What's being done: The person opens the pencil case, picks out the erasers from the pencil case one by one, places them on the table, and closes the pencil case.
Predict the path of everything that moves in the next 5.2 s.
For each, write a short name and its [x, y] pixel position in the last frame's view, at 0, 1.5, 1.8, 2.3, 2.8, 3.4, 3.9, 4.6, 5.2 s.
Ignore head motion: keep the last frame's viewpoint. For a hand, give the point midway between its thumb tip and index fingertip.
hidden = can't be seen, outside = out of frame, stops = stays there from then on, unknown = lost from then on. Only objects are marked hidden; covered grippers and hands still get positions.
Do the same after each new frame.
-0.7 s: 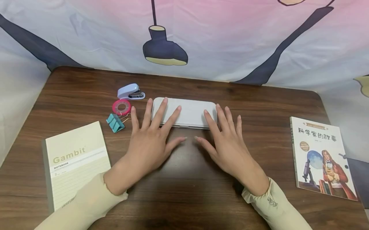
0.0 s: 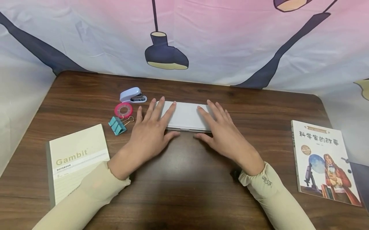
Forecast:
white pencil case: [186, 116] [185, 116] [185, 116] [185, 115] [184, 113] [185, 110] stops
left hand: [173, 117] [167, 116] [163, 111] [154, 105] [153, 109] [157, 112] stops
right hand: [192, 122] [195, 121] [197, 118] [200, 110] [206, 95] [208, 88] [209, 85] stops

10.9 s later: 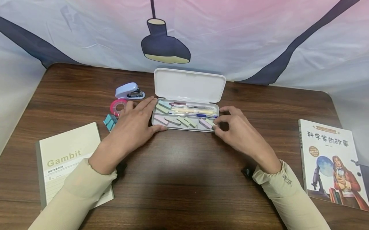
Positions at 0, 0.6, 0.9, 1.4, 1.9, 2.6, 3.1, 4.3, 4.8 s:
pale green eraser: [210, 123] [211, 122] [211, 122] [212, 122] [228, 118] [233, 117] stops
right hand: [211, 126] [211, 126] [211, 127] [212, 126] [227, 121] [232, 120] stops

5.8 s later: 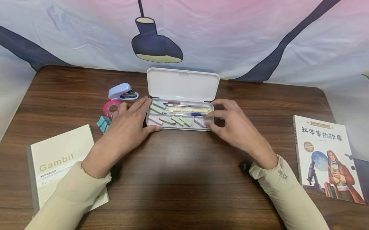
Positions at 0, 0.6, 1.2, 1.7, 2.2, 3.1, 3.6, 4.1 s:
pink eraser: [199, 123] [200, 122] [201, 122] [211, 117] [241, 113] [244, 118] [243, 120] [243, 122]
right hand: [202, 122] [199, 123] [199, 124] [208, 119] [238, 115] [242, 121] [241, 122] [240, 124]

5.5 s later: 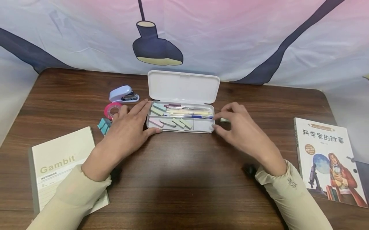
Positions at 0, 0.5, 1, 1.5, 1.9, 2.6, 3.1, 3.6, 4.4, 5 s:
pale green eraser: [186, 124] [186, 124] [186, 124] [186, 124] [185, 123] [202, 119] [218, 124] [226, 127] [226, 127] [226, 130]
right hand: [209, 124] [191, 124] [185, 126] [184, 126] [184, 128] [203, 123] [218, 126] [226, 129] [226, 129] [225, 132]

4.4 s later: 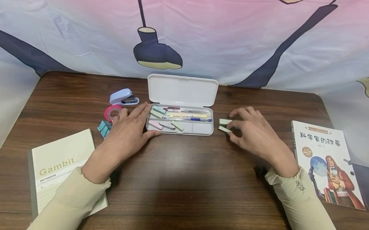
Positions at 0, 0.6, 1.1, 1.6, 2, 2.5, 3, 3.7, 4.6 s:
right hand: [225, 132] [224, 134] [224, 134] [222, 132] [209, 128] [195, 127] [180, 127] stops

